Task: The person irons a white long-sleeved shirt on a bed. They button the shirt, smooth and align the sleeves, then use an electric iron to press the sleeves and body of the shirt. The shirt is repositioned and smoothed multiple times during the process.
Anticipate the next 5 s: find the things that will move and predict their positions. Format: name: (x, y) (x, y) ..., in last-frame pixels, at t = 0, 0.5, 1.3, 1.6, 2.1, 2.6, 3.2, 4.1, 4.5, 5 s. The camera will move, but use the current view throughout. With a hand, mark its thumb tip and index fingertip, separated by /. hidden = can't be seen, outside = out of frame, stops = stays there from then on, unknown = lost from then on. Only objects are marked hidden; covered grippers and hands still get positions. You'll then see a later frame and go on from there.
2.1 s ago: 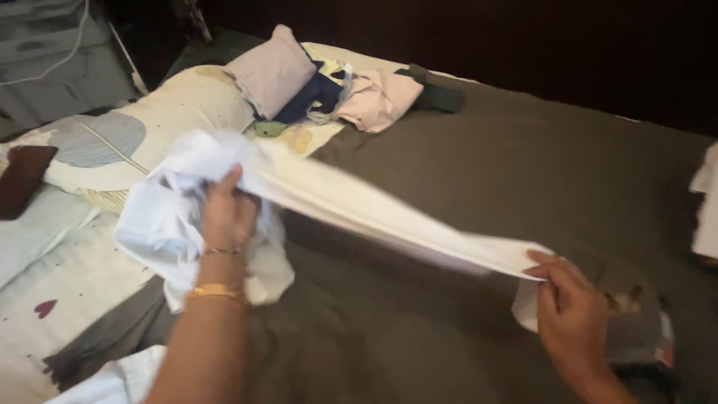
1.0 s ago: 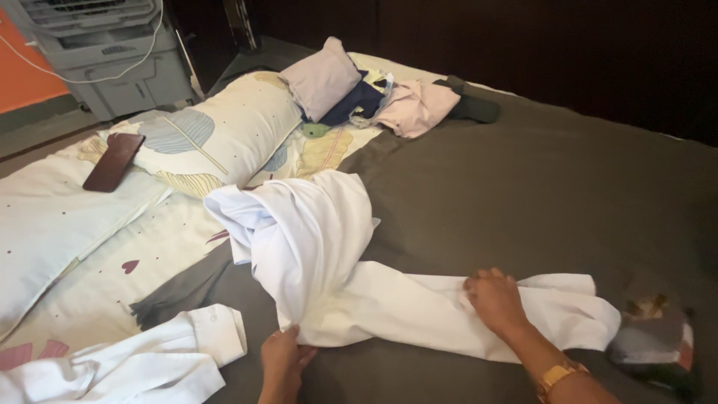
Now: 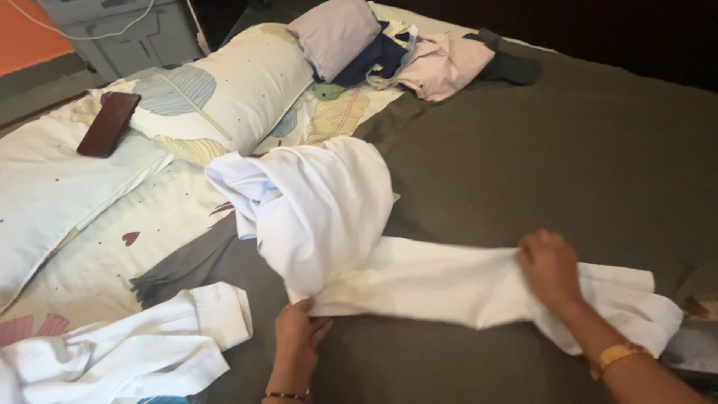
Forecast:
white long-sleeved shirt: (348, 241) (342, 239) (343, 230) (339, 229) (339, 233) (339, 232) (341, 233) (335, 211) (343, 181) (340, 242)
left hand: (308, 298)/(311, 296) (309, 290)/(314, 285) (292, 280)/(294, 272) (268, 274)/(271, 273) (271, 283)/(270, 281) (266, 280)/(267, 278) (270, 275)/(268, 278) (300, 219)/(315, 215) (264, 194)/(266, 182) (305, 319)/(304, 319)
right hand: (520, 249)/(520, 250) (529, 218)/(529, 216) (559, 279)/(550, 269) (605, 234)/(595, 210) (579, 278)/(588, 256) (603, 225)/(618, 197) (547, 226)/(547, 196) (664, 170)/(664, 165) (638, 174)/(632, 165) (665, 232)/(661, 235)

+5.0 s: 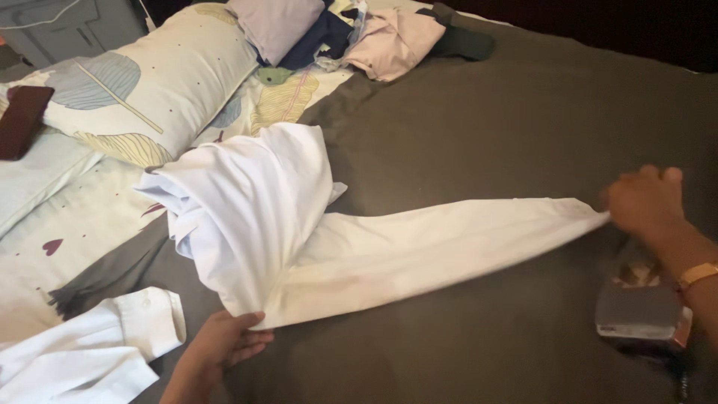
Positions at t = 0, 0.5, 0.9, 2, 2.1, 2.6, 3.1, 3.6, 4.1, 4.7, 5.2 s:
white long-sleeved shirt: (292, 236) (301, 241) (287, 237) (296, 237) (297, 237) (292, 239) (293, 237) (294, 236) (293, 236) (266, 243) (280, 227)
electric iron: (643, 297) (643, 297) (643, 297) (357, 265) (352, 272) (334, 276) (305, 315) (299, 349) (306, 313) (321, 317) (428, 316)
left hand: (259, 317)/(260, 316) (268, 324)/(263, 332) (276, 324)/(249, 309) (290, 328)/(275, 330) (287, 330)/(275, 334) (281, 333)/(273, 341) (277, 316)/(264, 315) (273, 310)/(268, 321) (258, 300)/(260, 320) (281, 292)/(278, 280) (322, 269)/(325, 266)
right hand: (618, 210)/(616, 212) (558, 229)/(539, 216) (692, 290)/(680, 279) (385, 243)/(395, 226) (379, 247)/(388, 230) (363, 241)/(376, 233) (353, 285)/(360, 266) (346, 316)/(358, 298) (347, 281)/(355, 264) (356, 277)/(373, 262) (448, 274)/(461, 271)

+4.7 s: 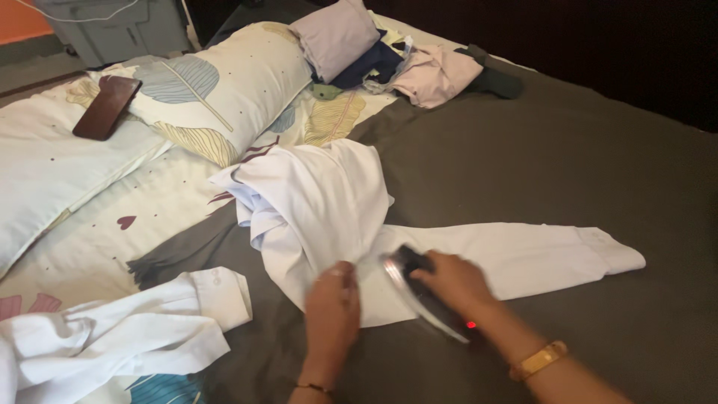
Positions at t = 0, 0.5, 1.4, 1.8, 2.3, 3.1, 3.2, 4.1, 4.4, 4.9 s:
electric iron: (426, 294) (497, 312) (400, 284) (429, 318) (430, 311) (397, 285) (394, 262) (453, 267) (527, 256) (589, 267)
left hand: (353, 279)/(349, 269) (384, 264)/(386, 262) (337, 223)/(340, 221) (365, 210)/(360, 215) (365, 230)/(361, 229) (345, 218)/(352, 205) (350, 220)/(358, 201) (408, 248)/(399, 226) (416, 269)/(401, 240) (417, 278)/(400, 244)
right hand: (414, 275)/(426, 263) (494, 282)/(503, 281) (391, 264)/(378, 229) (425, 304)/(400, 264) (424, 300)/(410, 260) (387, 270)/(374, 235) (382, 235)/(376, 201) (442, 243)/(436, 211) (517, 236)/(514, 205) (578, 244)/(581, 216)

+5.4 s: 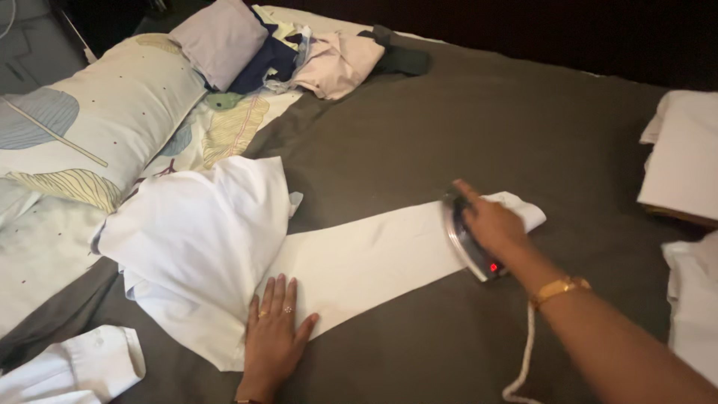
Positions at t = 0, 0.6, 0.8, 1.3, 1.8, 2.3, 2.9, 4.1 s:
white long-sleeved shirt: (238, 258) (241, 263) (252, 251) (246, 242) (226, 272) (279, 311) (281, 315) (257, 318)
electric iron: (473, 236) (563, 300) (570, 301) (570, 301) (570, 301) (570, 301) (570, 301) (297, 354)
left hand: (313, 317)/(289, 282) (263, 344)/(271, 321) (249, 336)/(254, 323) (215, 299)/(212, 294) (117, 338)/(120, 326) (213, 322)/(216, 316) (227, 320)/(228, 322) (220, 309)/(221, 317)
right hand: (465, 213)/(459, 181) (594, 258)/(592, 241) (603, 244)/(604, 228) (476, 242)/(469, 235) (515, 192)/(510, 187) (540, 192)/(543, 191) (507, 191)/(504, 153) (300, 332)/(315, 320)

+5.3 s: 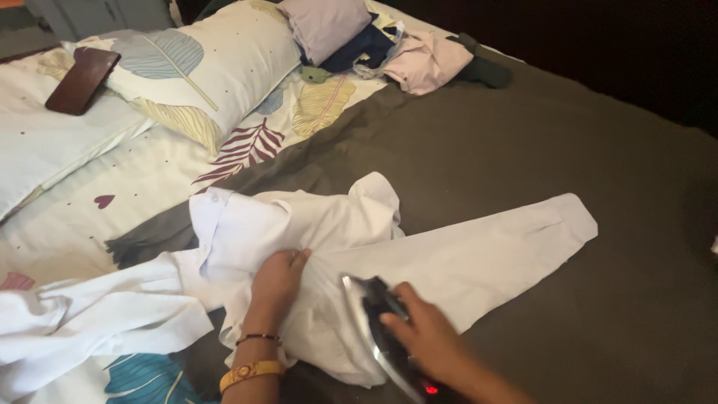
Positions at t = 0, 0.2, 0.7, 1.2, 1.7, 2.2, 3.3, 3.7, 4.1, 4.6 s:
white long-sleeved shirt: (337, 269) (328, 266) (336, 267) (342, 269) (340, 274) (334, 268) (369, 260) (377, 258) (378, 261) (364, 262)
electric iron: (389, 337) (368, 311) (363, 338) (434, 286) (446, 273) (473, 278) (579, 231) (565, 246) (596, 233) (613, 316)
left hand: (308, 250)/(304, 262) (306, 251)/(302, 260) (304, 255)/(300, 262) (307, 254)/(301, 260) (412, 316)/(401, 264) (386, 349)/(376, 257) (482, 329)/(473, 275) (484, 329)/(480, 287) (483, 335)/(477, 294) (372, 285)/(355, 250)
right hand: (382, 317)/(395, 305) (358, 286)/(371, 271) (354, 311)/(366, 299) (426, 250)/(436, 246) (436, 238)/(446, 231) (457, 239)/(468, 234) (568, 205)/(577, 203) (550, 222)/(555, 214) (585, 204)/(595, 204) (638, 293)/(627, 311)

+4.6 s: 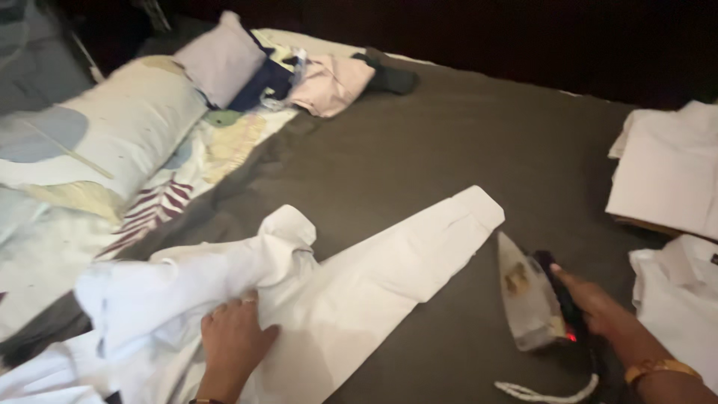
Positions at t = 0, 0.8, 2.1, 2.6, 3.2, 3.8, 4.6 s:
white long-sleeved shirt: (264, 309) (314, 273) (222, 345) (243, 364) (42, 372) outside (215, 346)
electric iron: (536, 297) (535, 314) stops
left hand: (275, 330)/(254, 297) (306, 191)/(326, 187) (196, 343)/(163, 328) (224, 292)/(255, 288) outside outside (220, 331)/(203, 302)
right hand: (555, 269)/(551, 288) (372, 402)/(367, 349) (368, 299)/(368, 298) (259, 293)/(271, 223) (341, 280)/(335, 249) (332, 205)/(339, 196) (290, 381)/(293, 337)

